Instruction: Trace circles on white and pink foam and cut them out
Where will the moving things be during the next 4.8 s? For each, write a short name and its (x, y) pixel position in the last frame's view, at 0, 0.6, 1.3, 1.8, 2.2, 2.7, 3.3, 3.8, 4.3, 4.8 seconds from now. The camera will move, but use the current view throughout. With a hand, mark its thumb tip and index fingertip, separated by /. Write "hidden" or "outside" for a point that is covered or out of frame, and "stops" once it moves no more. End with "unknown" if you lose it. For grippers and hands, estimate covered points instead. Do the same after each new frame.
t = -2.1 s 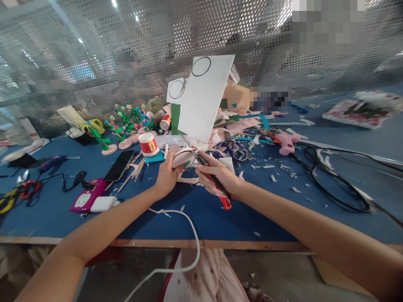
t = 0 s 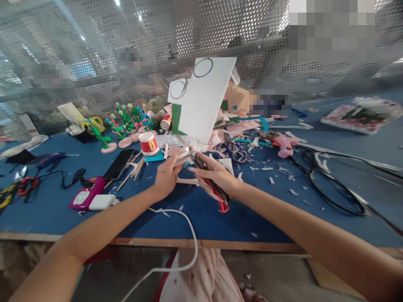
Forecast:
left hand: (182, 162)/(184, 154) (182, 157)/(176, 151) (182, 163)/(182, 154) (184, 163)/(183, 152) (178, 160)/(175, 154) (181, 162)/(181, 155) (179, 159)/(173, 152) (181, 157)/(174, 149) (188, 163)/(182, 151) (180, 158)/(175, 151)

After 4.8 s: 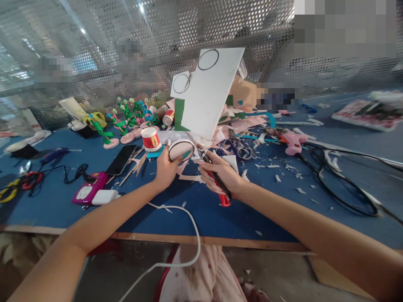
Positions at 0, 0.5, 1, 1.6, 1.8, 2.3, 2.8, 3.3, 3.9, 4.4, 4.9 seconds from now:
white foam disc with black outline: (181, 150) (183, 151) (185, 153) (188, 155) (187, 155) (183, 151) (189, 159) (183, 152) (186, 153) (184, 152) (188, 154)
left hand: (183, 154)/(178, 147) (184, 156)/(179, 146) (189, 159)/(184, 146) (193, 161)/(187, 150) (190, 161)/(186, 148) (183, 157)/(181, 148) (190, 164)/(188, 153) (186, 155)/(175, 144) (188, 158)/(179, 147) (183, 157)/(181, 148) (191, 159)/(187, 150)
right hand: (197, 164)/(193, 146) (197, 165)/(193, 146) (198, 164)/(193, 145) (198, 164)/(193, 145) (198, 164)/(192, 144) (195, 167)/(190, 153) (193, 169)/(194, 146) stops

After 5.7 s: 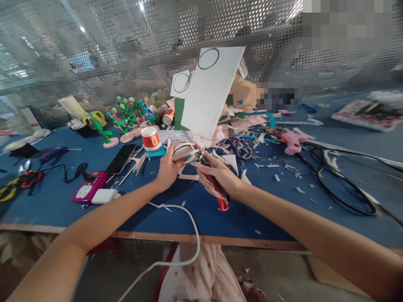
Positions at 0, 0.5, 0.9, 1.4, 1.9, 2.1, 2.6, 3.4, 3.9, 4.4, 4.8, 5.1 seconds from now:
left hand: (185, 157)/(184, 149) (189, 160)/(187, 149) (184, 155)/(180, 148) (184, 157)/(184, 150) (190, 157)/(185, 150) (187, 154)/(181, 152) (183, 153)/(176, 155) (187, 157)/(184, 153) (183, 153)/(176, 155) (189, 159)/(186, 150) (183, 152)/(181, 147) (181, 151)/(177, 145)
right hand: (195, 166)/(193, 145) (195, 166)/(194, 144) (196, 165)/(195, 143) (196, 166)/(195, 144) (195, 165)/(195, 143) (196, 163)/(196, 141) (196, 165)/(194, 143) (196, 166)/(195, 144) (195, 167)/(192, 146) (197, 163)/(195, 143) (195, 165)/(194, 143) (195, 162)/(202, 144)

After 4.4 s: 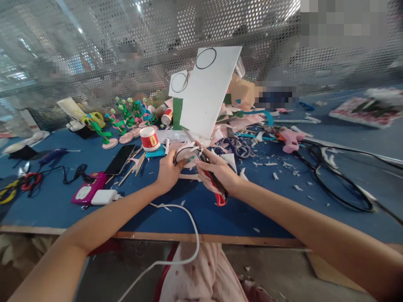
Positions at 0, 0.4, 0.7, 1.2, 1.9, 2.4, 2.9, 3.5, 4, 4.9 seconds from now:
white foam disc with black outline: (187, 154) (180, 151) (179, 149) (179, 148) (183, 152) (179, 150) (185, 153) (177, 148) (180, 149) (184, 152)
left hand: (187, 159)/(184, 150) (182, 152)/(179, 147) (180, 151)/(175, 145) (182, 151)/(175, 144) (184, 156)/(183, 148) (180, 155)/(177, 148) (186, 157)/(179, 148) (183, 151)/(170, 142) (185, 157)/(174, 143) (188, 159)/(182, 147)

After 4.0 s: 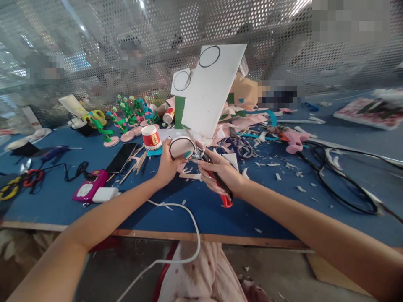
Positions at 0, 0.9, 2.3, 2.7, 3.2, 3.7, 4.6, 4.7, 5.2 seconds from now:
left hand: (187, 156)/(175, 142) (190, 158)/(184, 146) (183, 150)/(175, 142) (185, 156)/(182, 146) (184, 154)/(180, 145) (182, 154)/(179, 147) (181, 155)/(183, 146) (183, 155)/(184, 147) (186, 153)/(180, 147)

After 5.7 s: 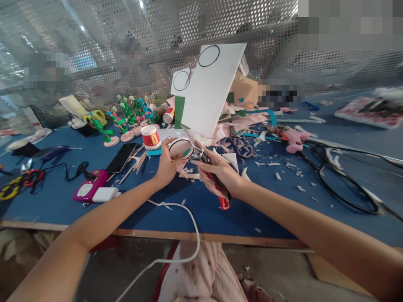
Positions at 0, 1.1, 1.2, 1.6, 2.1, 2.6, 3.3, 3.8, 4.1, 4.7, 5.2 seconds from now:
left hand: (185, 151)/(175, 141) (184, 154)/(181, 147) (184, 154)/(181, 147) (187, 158)/(186, 148) (183, 154)/(183, 146) (188, 159)/(184, 151) (182, 153)/(179, 148) (182, 155)/(186, 149) (185, 156)/(187, 149) (180, 153)/(183, 146) (181, 154)/(186, 147)

